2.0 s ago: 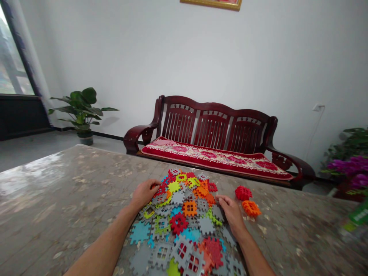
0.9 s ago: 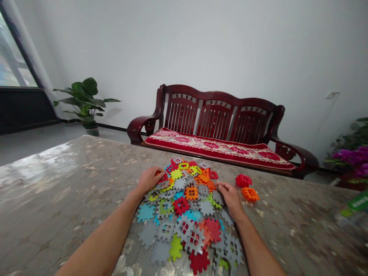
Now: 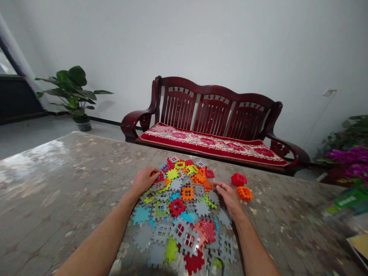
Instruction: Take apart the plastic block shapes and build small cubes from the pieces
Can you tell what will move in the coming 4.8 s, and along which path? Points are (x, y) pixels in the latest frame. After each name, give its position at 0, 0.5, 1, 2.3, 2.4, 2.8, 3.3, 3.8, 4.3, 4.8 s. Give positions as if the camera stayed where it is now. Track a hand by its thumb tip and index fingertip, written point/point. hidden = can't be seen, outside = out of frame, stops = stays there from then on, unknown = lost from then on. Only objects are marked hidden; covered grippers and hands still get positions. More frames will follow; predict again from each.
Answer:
gray square lattice piece: (199, 189) (199, 189) (198, 192) (234, 206) (234, 207) (248, 208) (249, 206) (251, 206) (252, 212) (252, 212)
right hand: (215, 186)/(212, 183) (215, 187)/(213, 183) (200, 193)/(196, 181) (231, 205)/(231, 198) (231, 205)/(232, 198) (247, 208)/(247, 204) (250, 208)/(252, 200) (249, 203)/(250, 199) (221, 203)/(221, 191) (223, 212)/(220, 192)

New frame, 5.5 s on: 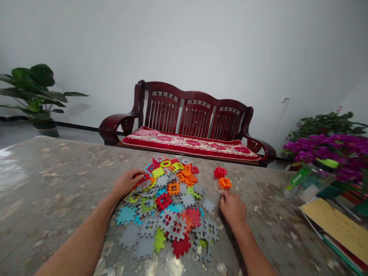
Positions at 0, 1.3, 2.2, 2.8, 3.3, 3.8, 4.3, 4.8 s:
gray square lattice piece: (223, 193) (204, 172) stops
left hand: (144, 175)/(146, 175) (144, 175)/(146, 175) (147, 176)/(147, 171) (144, 169)/(141, 168) (142, 173)/(144, 172) stops
right hand: (224, 198)/(220, 196) (209, 182)/(202, 175) (202, 181)/(200, 179) (201, 185)/(198, 181) (188, 188)/(179, 182) (186, 184)/(176, 180) (198, 181)/(194, 176) (189, 186)/(180, 183)

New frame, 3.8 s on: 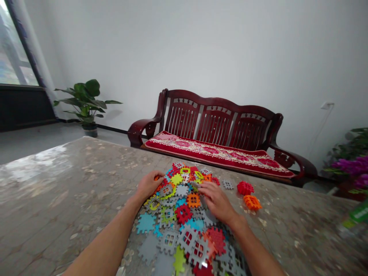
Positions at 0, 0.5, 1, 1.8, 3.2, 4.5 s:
gray square lattice piece: hidden hidden hidden (188, 182) (186, 184) (228, 184)
right hand: (207, 197)/(196, 190) (220, 195)/(216, 188) (211, 200)/(201, 195) (203, 204)/(192, 194) (188, 188)/(185, 174) (233, 189)/(227, 176)

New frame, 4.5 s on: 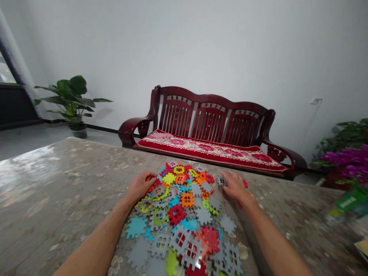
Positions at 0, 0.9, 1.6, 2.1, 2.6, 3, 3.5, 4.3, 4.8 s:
gray square lattice piece: (171, 164) (171, 164) (171, 164) (171, 164) (168, 163) (173, 164) (208, 181) (224, 193) (225, 192)
right hand: (227, 186)/(221, 173) (229, 185)/(222, 170) (227, 185)/(218, 172) (182, 169)/(180, 163) (167, 168)/(166, 165) (174, 164)/(169, 161) (212, 178)/(209, 172) (226, 195)/(227, 185) (226, 193)/(227, 185)

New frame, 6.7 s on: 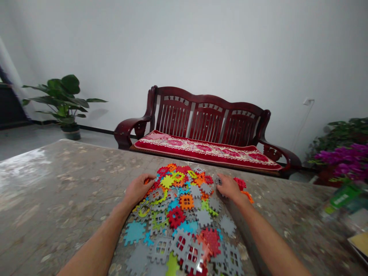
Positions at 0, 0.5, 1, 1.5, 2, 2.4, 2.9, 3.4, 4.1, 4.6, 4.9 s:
gray square lattice piece: hidden (223, 189) (224, 188) (224, 193) (224, 192) (220, 181) (221, 181) stops
gray square lattice piece: hidden (223, 188) (224, 187) (224, 192) (224, 190) (220, 180) stops
gray square lattice piece: (219, 181) (224, 186) (224, 185) (225, 191) (225, 189) (220, 179) stops
left hand: (153, 181)/(155, 179) (154, 181)/(155, 179) (154, 181)/(155, 179) (153, 181)/(155, 179) (153, 181)/(155, 179) (153, 181)/(155, 179) (154, 181)/(155, 179) (154, 181)/(156, 179) (150, 173)/(153, 176) (146, 172)/(153, 175) (160, 188)/(160, 186)
right hand: (220, 185)/(217, 175) (228, 189)/(227, 175) (226, 196)/(223, 181) (231, 198)/(222, 184) (228, 198)/(221, 184) (223, 185)/(216, 171) (223, 185)/(217, 172) (218, 198)/(215, 192) (223, 203)/(220, 193) (225, 203)/(221, 198) (224, 205)/(220, 199)

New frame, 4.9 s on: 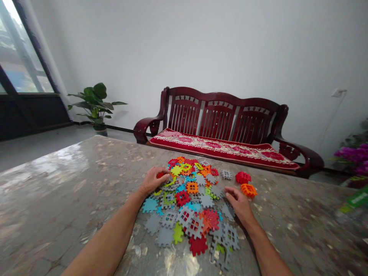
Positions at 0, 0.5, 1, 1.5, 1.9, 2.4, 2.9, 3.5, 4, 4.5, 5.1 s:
gray square lattice piece: hidden hidden hidden hidden (191, 178) (191, 178) (191, 178) (189, 180) (189, 185) stops
left hand: (170, 175)/(170, 174) (172, 193)/(181, 182) (173, 168)/(172, 173) (182, 170)/(182, 171) (181, 174)/(182, 164) (153, 162)/(155, 161) (158, 167)/(160, 168) stops
right hand: (227, 194)/(224, 189) (225, 193)/(223, 188) (223, 195)/(220, 190) (224, 195)/(220, 191) (224, 195)/(220, 191) (224, 194)/(220, 189) (201, 184)/(198, 174) (189, 185)/(186, 175) (198, 180)/(190, 175) (189, 188)/(186, 180) (190, 193)/(186, 180)

